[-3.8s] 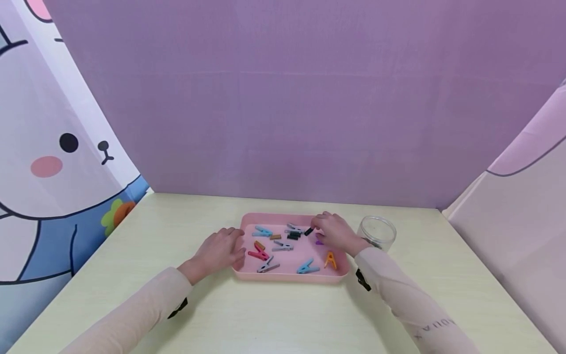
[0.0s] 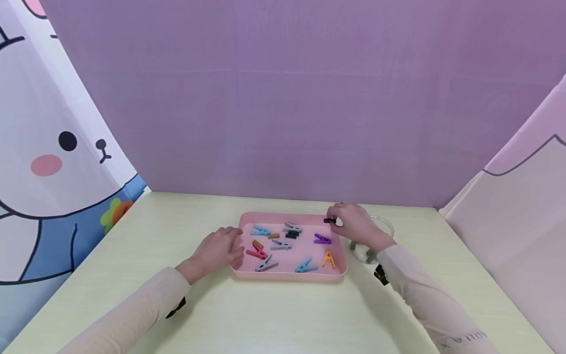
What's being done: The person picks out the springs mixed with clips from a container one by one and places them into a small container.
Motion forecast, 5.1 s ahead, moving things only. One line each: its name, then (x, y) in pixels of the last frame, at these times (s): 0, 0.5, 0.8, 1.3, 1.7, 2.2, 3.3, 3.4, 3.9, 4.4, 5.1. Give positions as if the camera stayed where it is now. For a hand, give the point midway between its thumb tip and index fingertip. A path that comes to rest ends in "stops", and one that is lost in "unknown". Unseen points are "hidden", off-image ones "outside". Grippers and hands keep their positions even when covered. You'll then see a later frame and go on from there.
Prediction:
black spring: (330, 220) (352, 213) (362, 214) (373, 219) (372, 224) hidden hidden hidden hidden hidden hidden
right hand: (328, 224) (351, 216) (363, 217) (373, 222) (372, 228) (373, 229) (359, 220) (354, 221) (328, 232) (308, 239) (293, 239)

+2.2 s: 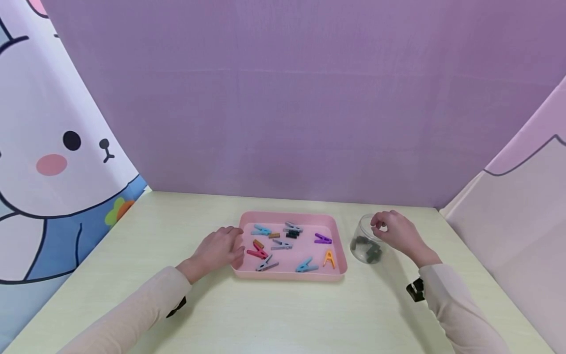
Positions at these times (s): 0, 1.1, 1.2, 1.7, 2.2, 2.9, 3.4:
right hand: (373, 229) (360, 220) (355, 220) (328, 232) (308, 239) (293, 238) unknown

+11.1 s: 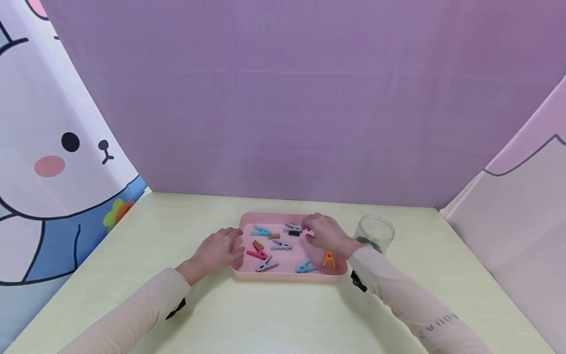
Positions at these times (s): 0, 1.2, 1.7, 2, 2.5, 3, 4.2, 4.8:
black spring: (294, 233) (294, 233) (295, 235) (295, 236) (297, 237) (299, 238) (327, 219) (355, 210)
right hand: (303, 235) (294, 237) (294, 240) (293, 240) (295, 240) (298, 240) (328, 222) (355, 212)

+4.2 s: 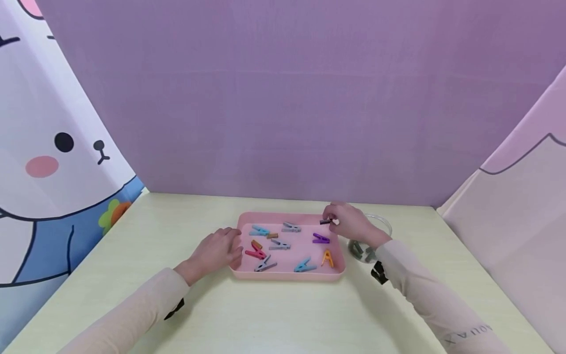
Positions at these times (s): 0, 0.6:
black spring: (325, 222) (354, 213)
right hand: (326, 225) (354, 215)

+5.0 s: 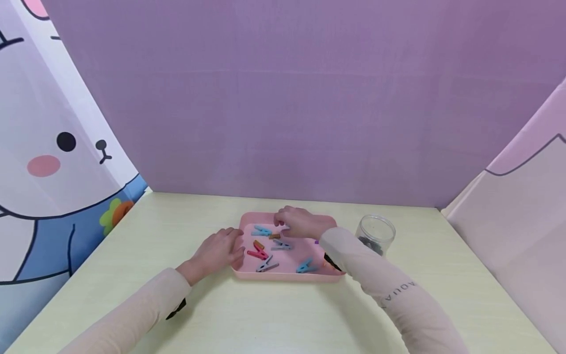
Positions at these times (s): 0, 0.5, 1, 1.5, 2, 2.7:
gold spring: (274, 236) (274, 236) (276, 233) (276, 233) (277, 233) (285, 226)

